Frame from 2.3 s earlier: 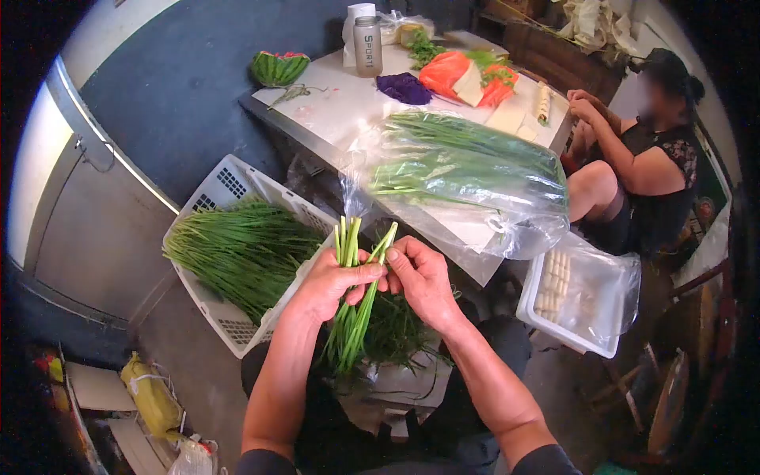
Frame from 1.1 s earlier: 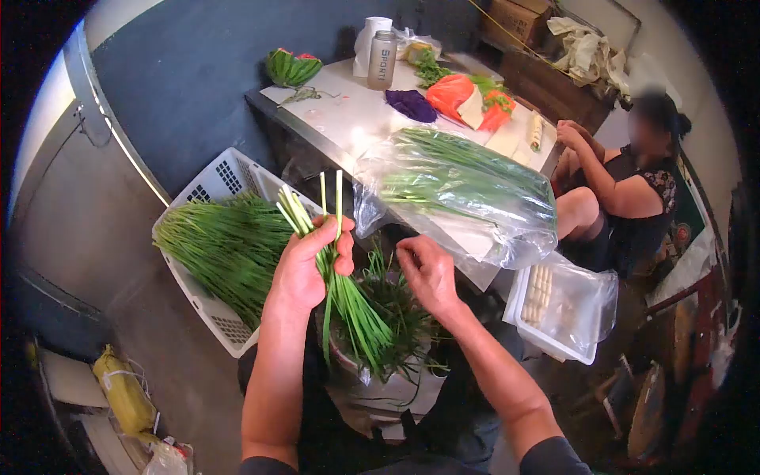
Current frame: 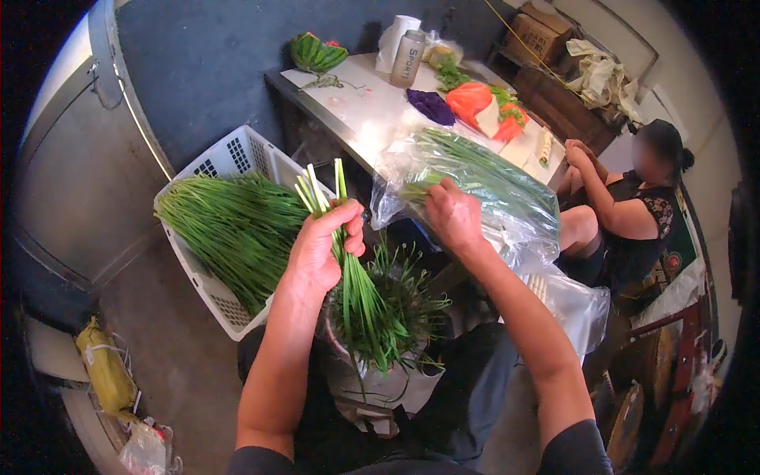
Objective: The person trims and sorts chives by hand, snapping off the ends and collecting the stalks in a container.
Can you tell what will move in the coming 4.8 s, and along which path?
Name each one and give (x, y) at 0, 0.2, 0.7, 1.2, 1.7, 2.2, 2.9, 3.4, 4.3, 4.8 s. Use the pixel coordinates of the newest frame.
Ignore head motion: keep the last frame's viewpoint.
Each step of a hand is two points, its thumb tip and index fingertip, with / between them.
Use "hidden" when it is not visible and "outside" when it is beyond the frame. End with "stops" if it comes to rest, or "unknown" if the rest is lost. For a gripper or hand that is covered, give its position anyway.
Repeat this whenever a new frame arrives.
bunch of green chives: (351, 271) (353, 268) (362, 269) (371, 276) (369, 278) (368, 280) (369, 283) (372, 290) (359, 272) (348, 269)
single chive stalk: hidden (443, 196) (440, 213) (410, 255) (391, 248) (394, 256) (397, 262) (400, 269) (370, 231) hidden
left hand: (352, 202)/(357, 211) (359, 204)/(360, 213) (389, 225)/(388, 220) (404, 247)/(399, 238) (386, 235)/(388, 233) (399, 243)/(395, 240) (403, 245)/(403, 247) (413, 257)/(410, 257) (372, 211)/(380, 222) (365, 211)/(367, 219)
right hand: (430, 201)/(434, 198) (437, 203)/(437, 201) (427, 211)/(428, 204) (401, 192)/(397, 197) (434, 188)/(422, 207) (411, 241)/(412, 243) (424, 246)/(419, 248) (418, 241)/(411, 251) (413, 254)/(428, 262) (415, 221)/(426, 216)

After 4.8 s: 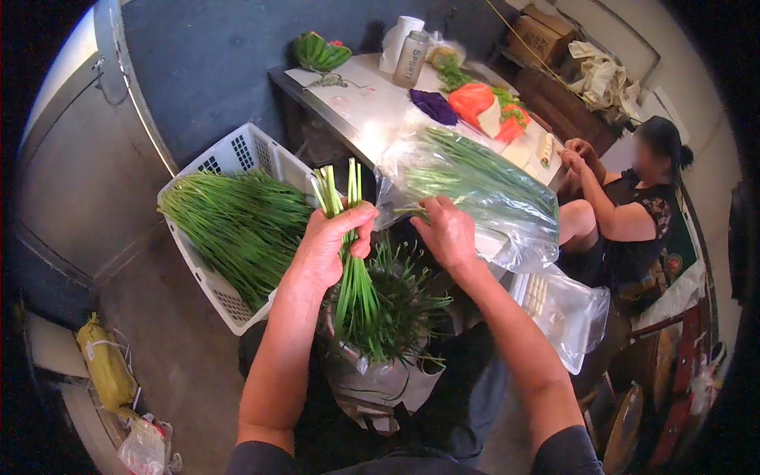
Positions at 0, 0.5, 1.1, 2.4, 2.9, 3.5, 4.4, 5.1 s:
bunch of green chives: (351, 264) (354, 267) (360, 275) (357, 273) (381, 291) (380, 286) (374, 257) (356, 228)
single chive stalk: (435, 214) (439, 227) (442, 251) (373, 237) (408, 271) (402, 259) hidden hidden
left hand: (368, 208)/(371, 215) (379, 219)/(379, 219) (391, 238)/(394, 225) (371, 225)/(381, 223) (414, 259)/(414, 255) (400, 249)/(412, 252) (412, 210)/(410, 205) (394, 180)/(392, 182)
right hand: (417, 219)/(428, 214) (426, 227)/(434, 227) (428, 249)/(432, 244) (414, 260)/(415, 246) (427, 234)/(419, 241) (416, 255)/(418, 247) (444, 225)/(445, 210) (431, 210)/(433, 208)

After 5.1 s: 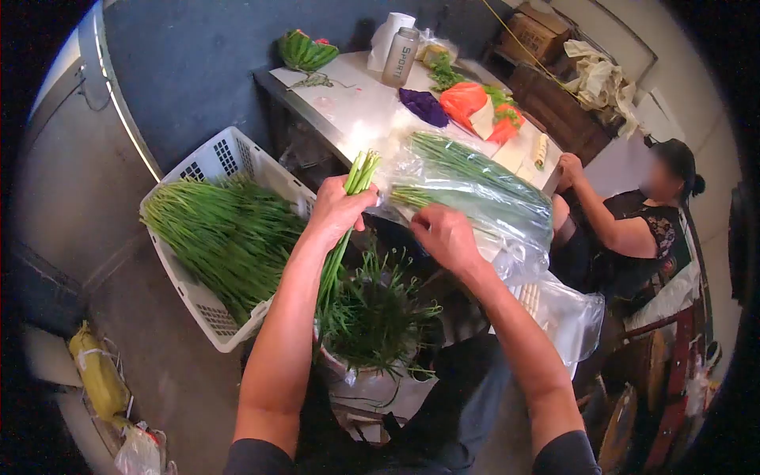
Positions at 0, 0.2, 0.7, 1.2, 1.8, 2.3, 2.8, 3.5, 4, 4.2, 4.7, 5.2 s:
bunch of green chives: (338, 242) (334, 242) (320, 249) (338, 258) (336, 261) (354, 280) (366, 286) (368, 287) (377, 291) (381, 291) (380, 291) (370, 297)
single chive stalk: hidden hidden (429, 205) (419, 234) (374, 240) (383, 260) (394, 267) (394, 263) (398, 270) stops
left hand: (379, 190)/(377, 191) (373, 189)/(370, 191) (359, 195)/(361, 193) (381, 219)/(379, 214) (368, 240)/(361, 232) (380, 256)/(377, 252) (400, 259)/(392, 264) (398, 255)/(389, 255) (402, 259)/(393, 267) (405, 260)/(392, 273) (400, 257)/(390, 270) (398, 257)/(396, 268)
right hand: (419, 221)/(421, 219) (416, 237)/(419, 235) (414, 205)/(422, 203) (415, 226)/(414, 220) (399, 223)/(389, 221) (408, 230)/(397, 237) (408, 228)/(402, 256) (418, 225)/(407, 246) (418, 231)/(421, 251) (421, 231)/(421, 254) (427, 222)/(413, 238) (420, 233)/(415, 253)

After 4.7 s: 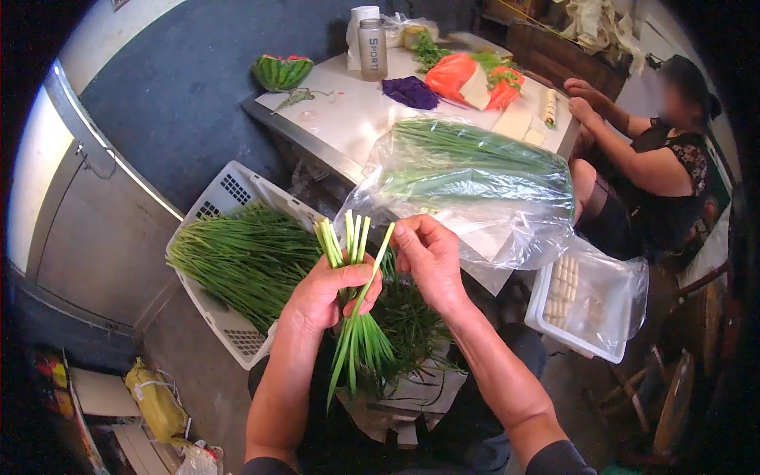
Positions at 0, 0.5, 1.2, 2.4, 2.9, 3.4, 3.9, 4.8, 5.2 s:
bunch of green chives: (355, 303) (350, 309) (237, 280) hidden hidden hidden hidden hidden hidden
clear plastic bag of chives: (474, 183) (474, 183) (474, 183) (474, 183) (474, 183) (474, 183) (466, 175) (454, 180) (430, 186)
single chive stalk: hidden hidden hidden hidden hidden hidden hidden (407, 197) (341, 233)
left hand: (368, 265)/(368, 279) (370, 265)/(375, 275) (161, 222)/(166, 220) (422, 337)/(420, 313) (409, 328)/(409, 308) (389, 245)/(394, 234) (356, 180)/(351, 156) (350, 192)/(352, 179) (343, 239)/(362, 237)
right hand: (401, 221)/(395, 240) (394, 235)/(398, 255) (369, 282)/(377, 280) (411, 287)/(425, 285) (422, 303)/(434, 301) (432, 287)/(435, 282) (418, 200)/(421, 194) (392, 205)/(397, 198) (329, 207)/(334, 208)

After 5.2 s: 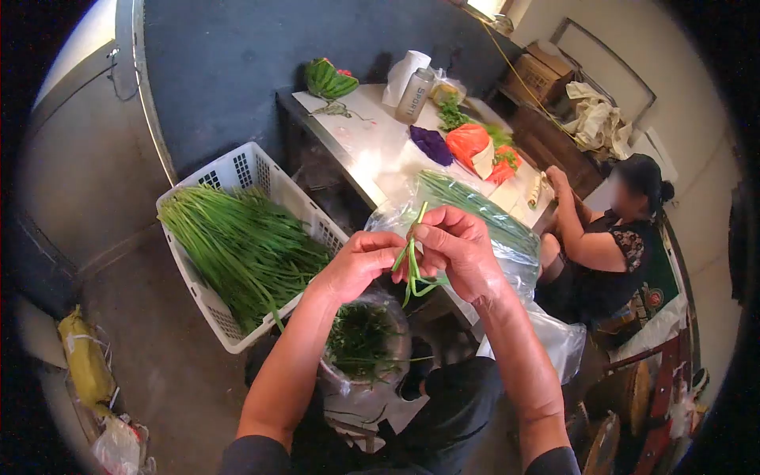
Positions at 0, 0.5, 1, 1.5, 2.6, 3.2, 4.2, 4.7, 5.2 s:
single chive stalk: (411, 247) (384, 251) (346, 237) (390, 273) (387, 271) (401, 289) (397, 292) (393, 287) (377, 272)
left hand: (403, 252)/(413, 254) (371, 253)/(386, 255) (342, 227)/(344, 224) (400, 269)/(394, 265) (395, 274)/(391, 271) (412, 285)/(410, 287) (409, 285)/(409, 290) (406, 280)/(405, 287) (393, 253)/(397, 257)
right hand: (422, 227)/(421, 228) (401, 226)/(396, 230) (370, 298)/(368, 300) (411, 261)/(406, 261) (407, 309)/(409, 311) (426, 272)/(420, 274) (423, 277)/(414, 282) (447, 283)/(440, 286) (394, 343)/(394, 339)

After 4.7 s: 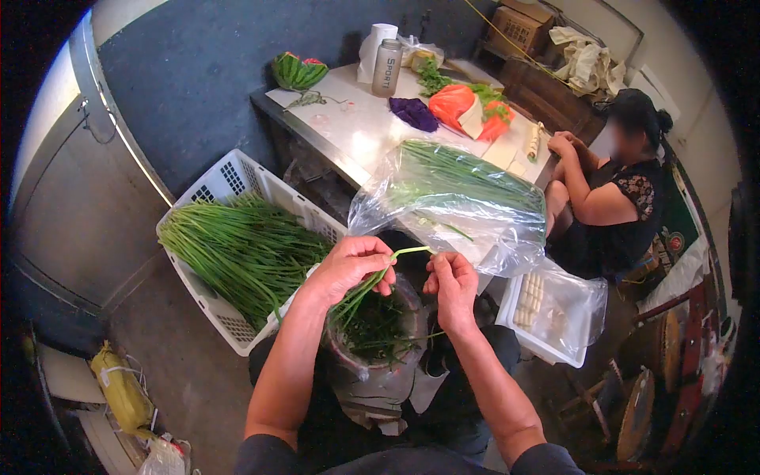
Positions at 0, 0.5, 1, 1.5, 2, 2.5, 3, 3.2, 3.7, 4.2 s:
clear plastic bag of chives: (458, 202) (458, 202) (457, 202) (456, 195) stops
single chive stalk: (382, 268) (360, 255) (369, 226) (356, 201) (356, 201) (351, 203) (353, 218) (346, 218) (322, 215) (319, 232)
single chive stalk: hidden hidden hidden hidden (421, 197) (429, 205) (386, 224) (386, 221) (351, 219) (348, 236)
left hand: (392, 259)/(393, 266) (373, 234)/(379, 237) (385, 208)/(389, 188) (371, 185)/(378, 161) (372, 188)/(378, 161) (364, 185)/(372, 172) (374, 211)/(380, 201) (369, 210)/(373, 198) (340, 203)/(339, 198) (350, 223)/(345, 222)
right hand: (440, 255)/(434, 260) (402, 323)/(401, 319) (398, 321)/(412, 328) (405, 218)/(411, 221) (404, 197)/(405, 187) (413, 205)/(414, 195) (380, 181)/(380, 197) (380, 189)/(383, 201) (356, 189)/(357, 194) (360, 220)/(363, 221)

